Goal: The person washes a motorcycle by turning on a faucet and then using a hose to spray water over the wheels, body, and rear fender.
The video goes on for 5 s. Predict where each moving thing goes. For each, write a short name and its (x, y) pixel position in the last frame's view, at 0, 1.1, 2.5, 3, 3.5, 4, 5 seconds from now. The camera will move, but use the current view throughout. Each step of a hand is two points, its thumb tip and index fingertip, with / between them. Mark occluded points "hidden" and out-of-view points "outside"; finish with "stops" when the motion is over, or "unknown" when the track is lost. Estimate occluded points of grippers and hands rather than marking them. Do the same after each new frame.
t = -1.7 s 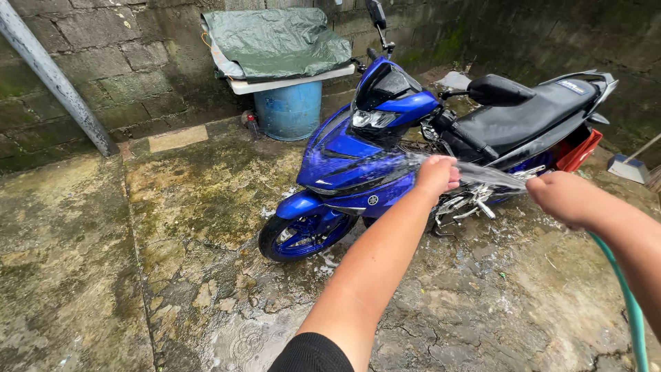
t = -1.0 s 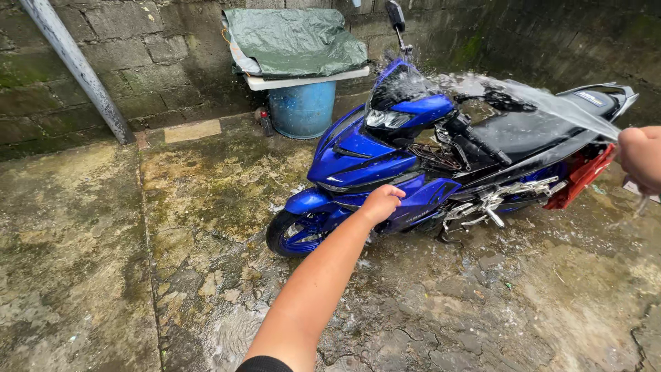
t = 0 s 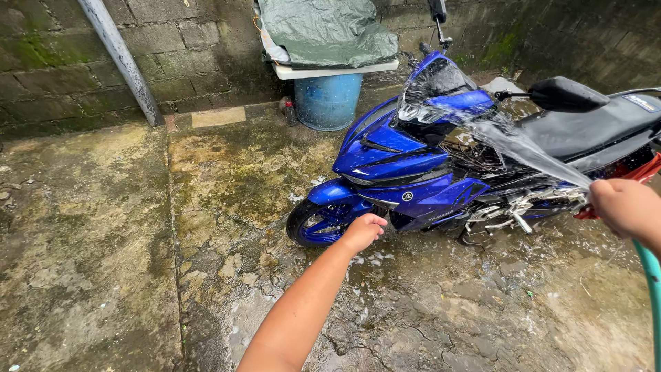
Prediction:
teal garden hose: (651, 271) hidden (620, 169) (604, 268) outside (501, 339) outside
left hand: (376, 229)/(384, 225) (353, 263)/(360, 260) (360, 263)/(368, 260) (358, 263)/(366, 260) (353, 269)/(360, 266) (349, 287)/(356, 283) (353, 298)/(359, 294)
right hand: (597, 186)/(595, 208) (510, 227)/(510, 240) (597, 172)/(589, 192) (597, 185)/(596, 203) (537, 239)/(538, 256) (502, 281)/(491, 294) (486, 297)/(484, 312)

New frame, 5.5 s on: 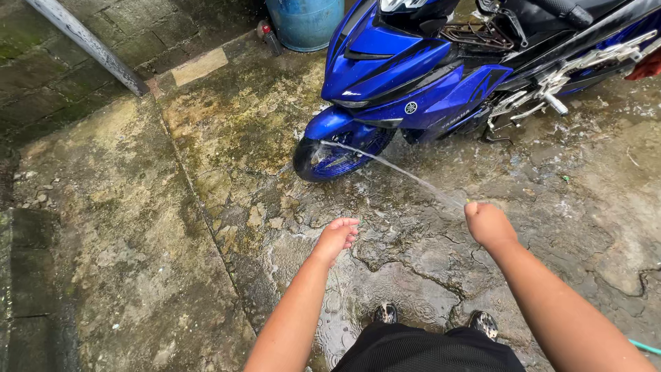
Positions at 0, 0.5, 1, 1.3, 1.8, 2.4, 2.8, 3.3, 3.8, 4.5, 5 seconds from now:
teal garden hose: (644, 346) (617, 333) (640, 344) hidden hidden hidden hidden hidden (611, 300) outside outside
left hand: (352, 230)/(358, 223) (355, 233)/(361, 227) (353, 234)/(358, 228) (347, 228)/(353, 224) (347, 226)/(355, 221) (347, 227)/(354, 222) (356, 231)/(362, 225) (367, 226)/(373, 220) (405, 213)/(410, 208) (467, 218)/(471, 213) (507, 196)/(512, 195)
right hand: (471, 205)/(473, 216) (461, 217)/(464, 227) (450, 203)/(456, 215) (456, 184)/(466, 199) (456, 178)/(468, 192) (475, 208)/(483, 216) (482, 210)/(487, 222) (540, 193)/(544, 207) (572, 183)/(572, 195) outside outside

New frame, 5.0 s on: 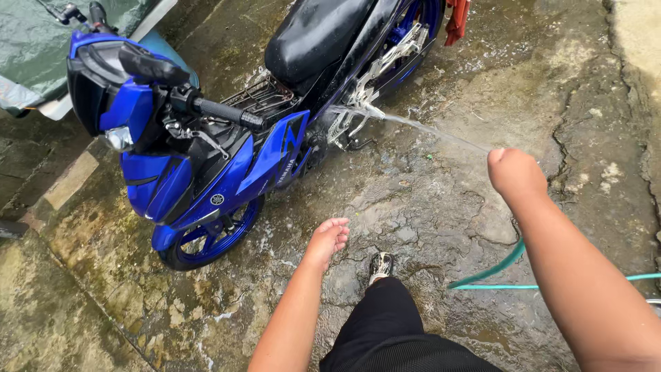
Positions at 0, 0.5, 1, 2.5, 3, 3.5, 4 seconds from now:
teal garden hose: (496, 269) (529, 153) (615, 80) outside outside outside outside
left hand: (340, 228)/(347, 221) (382, 137)/(388, 133) (446, 67)/(450, 64) outside outside outside outside
right hand: (500, 151)/(503, 164) (549, 60)/(551, 79) outside outside outside outside outside

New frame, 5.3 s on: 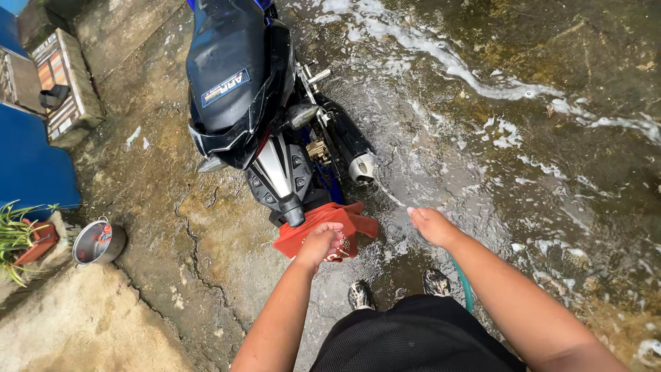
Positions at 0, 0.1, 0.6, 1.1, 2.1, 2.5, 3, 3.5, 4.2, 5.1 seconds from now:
teal garden hose: (465, 284) hidden hidden hidden (437, 312) (435, 293) (414, 288) (430, 254) (439, 182) (403, 173)
left hand: (335, 234)/(342, 228) (324, 241)/(331, 234) (300, 246)/(309, 241) (307, 244)/(316, 238) (305, 256)/(315, 252) (297, 269)/(307, 266) (290, 282)/(300, 278) (331, 249)/(340, 246) (412, 185)/(408, 180) (400, 188)/(395, 218)
right hand: (411, 211)/(416, 224) (399, 217)/(403, 226) (380, 228)/(382, 238) (386, 235)/(389, 245) (425, 219)/(433, 227) (419, 195)/(429, 204) (405, 170)/(414, 178) (404, 156)/(411, 166) (424, 113)/(427, 135) (391, 129)/(392, 136)

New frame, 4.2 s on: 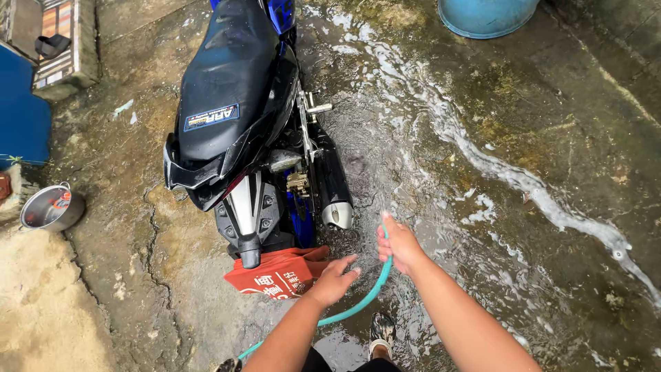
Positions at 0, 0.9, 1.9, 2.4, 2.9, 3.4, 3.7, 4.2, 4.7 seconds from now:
teal garden hose: (378, 284) (350, 262) (389, 280) (393, 282) (396, 279) (386, 287) (378, 274) (384, 262) (397, 257)
left hand: (356, 273)/(355, 264) (338, 282)/(326, 309) (406, 289)/(392, 316) (409, 290)/(394, 318) (410, 291)/(397, 319) (400, 299)/(389, 326) (392, 284)/(381, 314) (397, 272)/(384, 302) (410, 267)/(395, 297)
right hand: (385, 213)/(382, 234) (355, 210)/(353, 220) (379, 222)/(384, 232) (387, 226)/(390, 236) (392, 224)/(393, 236) (370, 241)/(374, 245) (370, 224)/(375, 230) (383, 212)/(387, 221) (392, 208)/(398, 220)

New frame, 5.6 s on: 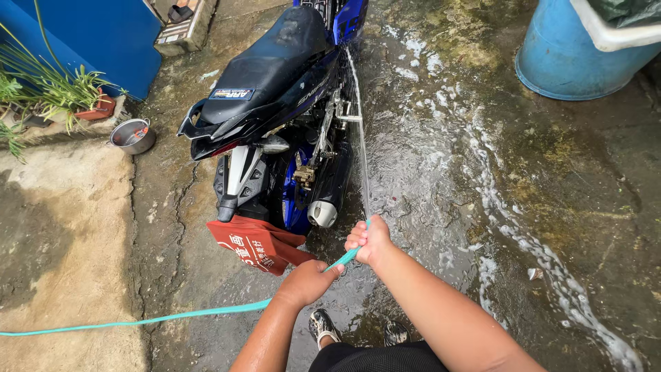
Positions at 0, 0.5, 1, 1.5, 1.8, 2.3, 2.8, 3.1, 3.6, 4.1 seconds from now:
right hand: (371, 215)/(365, 227) (371, 213)/(365, 227) (372, 213)/(366, 225) (366, 203)/(363, 216) (369, 203)/(364, 217) (370, 204)/(363, 218) (367, 203)/(362, 218) (366, 204)/(363, 217) (370, 203)/(366, 217) (363, 217)/(357, 231)

